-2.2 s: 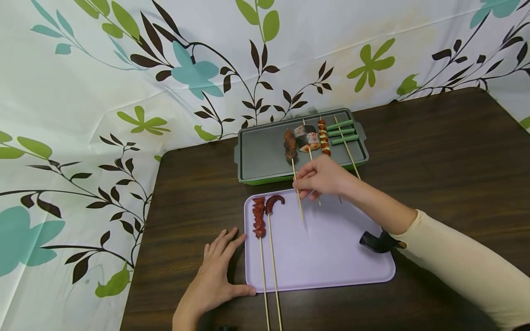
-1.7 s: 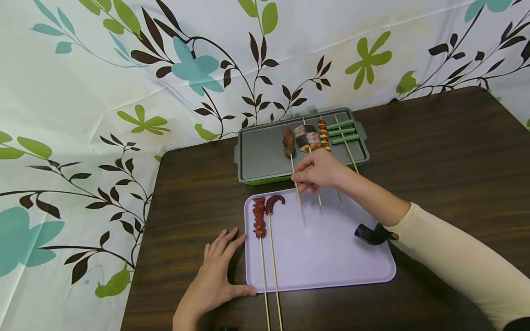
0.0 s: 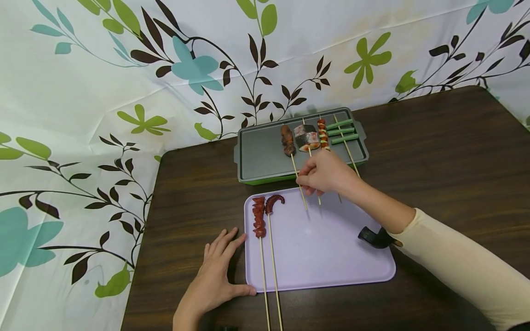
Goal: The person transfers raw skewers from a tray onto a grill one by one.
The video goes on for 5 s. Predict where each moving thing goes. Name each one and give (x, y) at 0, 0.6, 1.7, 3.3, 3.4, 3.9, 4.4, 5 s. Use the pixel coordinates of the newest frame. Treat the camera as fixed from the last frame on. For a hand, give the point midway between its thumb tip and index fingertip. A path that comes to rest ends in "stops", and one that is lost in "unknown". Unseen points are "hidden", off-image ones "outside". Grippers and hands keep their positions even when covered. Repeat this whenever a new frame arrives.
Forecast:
curved octopus tentacle skewer: (269, 210) (269, 210) (269, 210) (270, 209) (270, 209) (272, 209) (268, 206) (264, 184)
right hand: (297, 183) (303, 206) (278, 270) (275, 271) (277, 271) (281, 272) (282, 274) (277, 253)

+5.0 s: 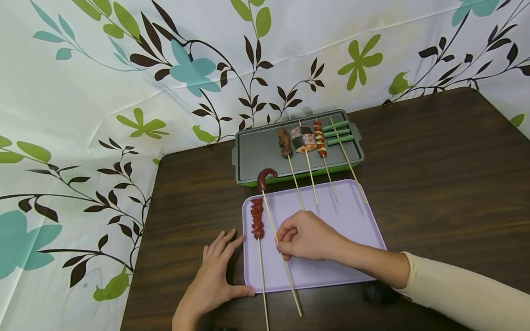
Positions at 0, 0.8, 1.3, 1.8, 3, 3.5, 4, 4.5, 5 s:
curved octopus tentacle skewer: (262, 185) (265, 145) stops
right hand: (276, 251) (273, 195) (272, 184) (271, 183) (274, 184) (274, 187) (268, 215) (265, 264) (270, 280)

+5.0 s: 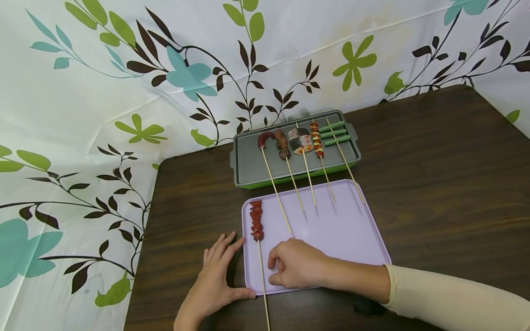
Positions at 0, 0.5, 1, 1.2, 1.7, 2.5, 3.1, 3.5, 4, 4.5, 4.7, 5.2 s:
red meat skewer: (258, 231) (258, 231) (258, 231) (258, 231) (258, 231) (259, 231) (257, 231) (254, 222) (254, 185) (254, 168) (253, 165) (252, 160)
right hand: (269, 281) (262, 281) (258, 283) (258, 284) (260, 284) (262, 285) (264, 286) (265, 280) (259, 239) (254, 211) (253, 205) (250, 197)

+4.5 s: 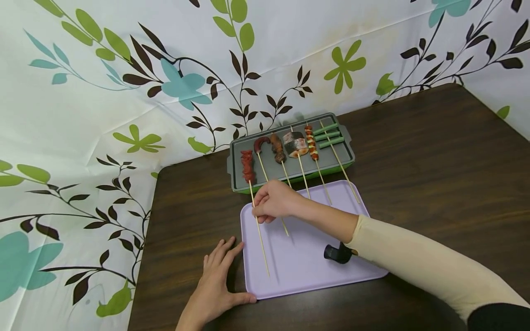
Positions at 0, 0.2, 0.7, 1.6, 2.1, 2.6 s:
right hand: (251, 215) (250, 209) (247, 202) (249, 205) (251, 208) (269, 220)

